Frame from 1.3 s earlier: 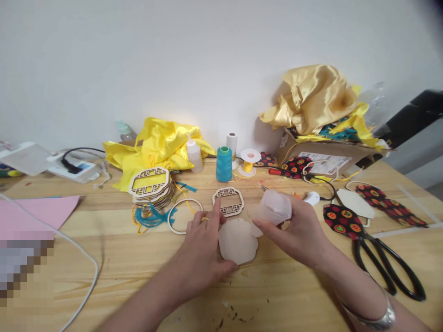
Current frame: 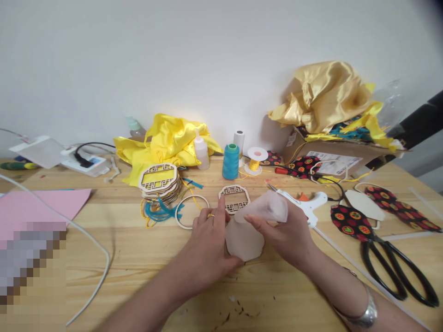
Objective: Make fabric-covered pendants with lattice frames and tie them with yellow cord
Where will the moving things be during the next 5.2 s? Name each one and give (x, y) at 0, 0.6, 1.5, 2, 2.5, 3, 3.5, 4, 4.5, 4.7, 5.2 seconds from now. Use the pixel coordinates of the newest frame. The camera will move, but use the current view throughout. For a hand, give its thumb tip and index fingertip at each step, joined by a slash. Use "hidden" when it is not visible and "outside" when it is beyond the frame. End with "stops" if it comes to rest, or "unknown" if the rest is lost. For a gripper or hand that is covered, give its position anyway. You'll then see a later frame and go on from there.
translucent glue bottle: (266, 208) (257, 223) (260, 227) (260, 223) (260, 224) (270, 226) (268, 233) (276, 229) (278, 230) (281, 226) (282, 226)
left hand: (241, 255)/(229, 196) (242, 255)/(231, 199) (239, 256)/(230, 199) (237, 255)/(231, 198) (238, 254)/(232, 198) (235, 257)/(230, 196) (233, 252)/(230, 197) stops
right hand: (249, 214)/(260, 213) (241, 237)/(249, 229) (243, 241)/(252, 234) (243, 234)/(252, 226) (243, 238)/(248, 229) (251, 243)/(262, 240) (248, 252)/(260, 240) (261, 250)/(271, 241) (264, 248)/(274, 238) (268, 240)/(277, 233) (268, 242)/(276, 235)

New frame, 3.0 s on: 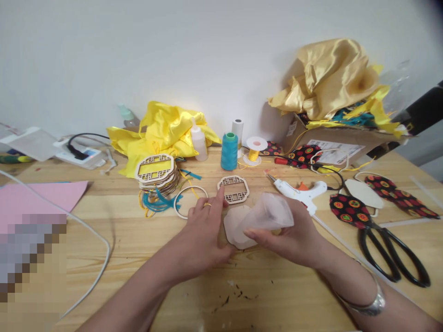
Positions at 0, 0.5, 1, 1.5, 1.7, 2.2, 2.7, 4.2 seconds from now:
translucent glue bottle: (269, 214) (266, 221) (274, 218) (276, 218) (280, 214) (280, 214) (282, 214) (276, 198)
right hand: (249, 231)/(260, 228) (246, 240)/(258, 228) (259, 237)/(269, 228) (262, 235)/(272, 226) (266, 228)/(276, 221) (266, 230)/(274, 223) (265, 230)/(274, 223) (260, 210)/(270, 207)

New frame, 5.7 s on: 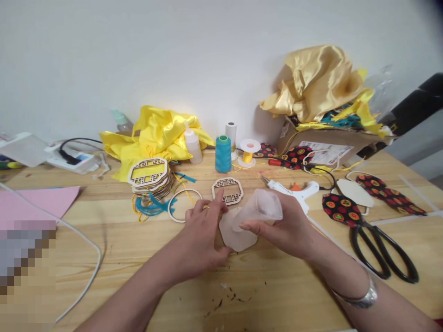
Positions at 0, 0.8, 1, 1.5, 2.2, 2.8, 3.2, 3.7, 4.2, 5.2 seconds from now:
translucent glue bottle: (260, 208) (265, 200) (256, 203) (263, 193) (225, 217) (207, 175) (190, 151) stops
left hand: (227, 244)/(227, 187) (225, 244)/(224, 187) (224, 243)/(221, 187) (225, 244)/(221, 187) (226, 222)/(244, 209) (182, 194)/(167, 168) (137, 186)/(143, 169) (174, 184)/(171, 171) (213, 206)/(207, 231) (213, 211)/(222, 198)
right hand: (244, 224)/(251, 216) (247, 212)/(256, 206) (240, 215)/(250, 210) (249, 200)/(259, 197) (254, 248)/(227, 240) (206, 186)/(211, 183) (189, 162)/(195, 159) (234, 175)/(235, 183) (235, 226)/(242, 232) (346, 209)/(347, 219)

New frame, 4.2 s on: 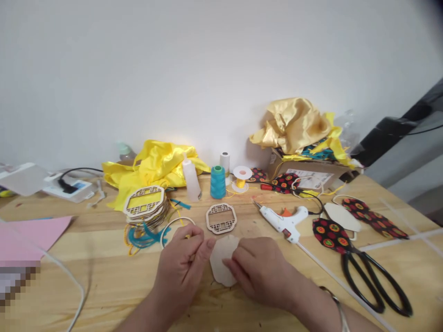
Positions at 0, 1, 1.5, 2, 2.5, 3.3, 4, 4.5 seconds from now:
black patterned fabric piece: (384, 226) (384, 226) (379, 216) (371, 202) (217, 235) (226, 244) (221, 230) (219, 229)
black patterned fabric piece: (356, 208) (356, 208) (356, 194) (356, 169) (201, 232) (185, 237) (176, 237) (176, 237)
left hand: (209, 237)/(202, 265) (209, 244)/(217, 230) (207, 241)/(214, 227) (197, 221)/(222, 222) (210, 232)/(214, 224) (182, 221)/(177, 203) (212, 228)/(218, 231) (213, 231)/(213, 231)
right hand: (230, 258)/(237, 264) (336, 236)/(339, 246) unknown

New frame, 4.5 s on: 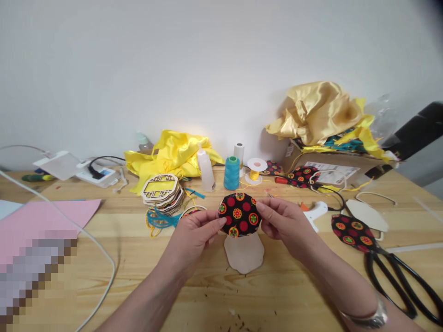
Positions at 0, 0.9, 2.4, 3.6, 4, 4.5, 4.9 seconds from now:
black patterned fabric piece: (239, 215) (247, 245) (246, 249) (247, 249) (247, 250) stops
left hand: (228, 219)/(228, 219) (234, 252)/(225, 262) (234, 252)/(220, 266) (240, 245)/(241, 229) (233, 245)/(242, 238) (223, 226)/(232, 212) (225, 227)/(231, 213)
right hand: (255, 203)/(253, 210) (259, 234)/(265, 239) (257, 239)/(263, 243) (258, 221)/(251, 220) (257, 228)/(242, 229) (274, 223)/(261, 223) (273, 236)/(261, 231)

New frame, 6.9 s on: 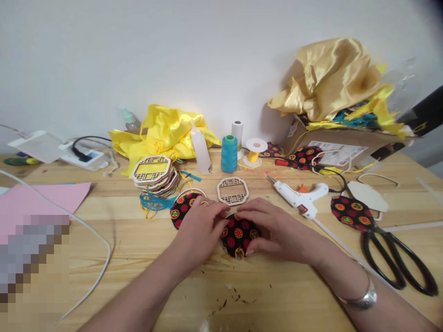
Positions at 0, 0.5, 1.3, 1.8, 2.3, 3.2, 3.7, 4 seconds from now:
plain wooden backing plate: hidden hidden (238, 232) (230, 213) (239, 204) (238, 217) (234, 219) (239, 225)
black patterned fabric piece: (239, 235) (239, 236) (239, 232) (231, 213) (240, 204) (239, 217) (234, 220) (240, 227)
left hand: (226, 217)/(233, 212) (221, 208)/(223, 195) (242, 231)/(243, 210) (233, 209)/(233, 198) (242, 195)/(239, 180) (241, 208)/(247, 199) (242, 208)/(248, 201) (244, 214)/(252, 206)
right hand: (247, 252)/(233, 218) (252, 262)/(234, 208) (248, 254)/(234, 206) (239, 195)/(236, 192) (247, 180)/(250, 190) (242, 195)/(243, 204) (239, 205)/(237, 200) (252, 192)/(249, 201)

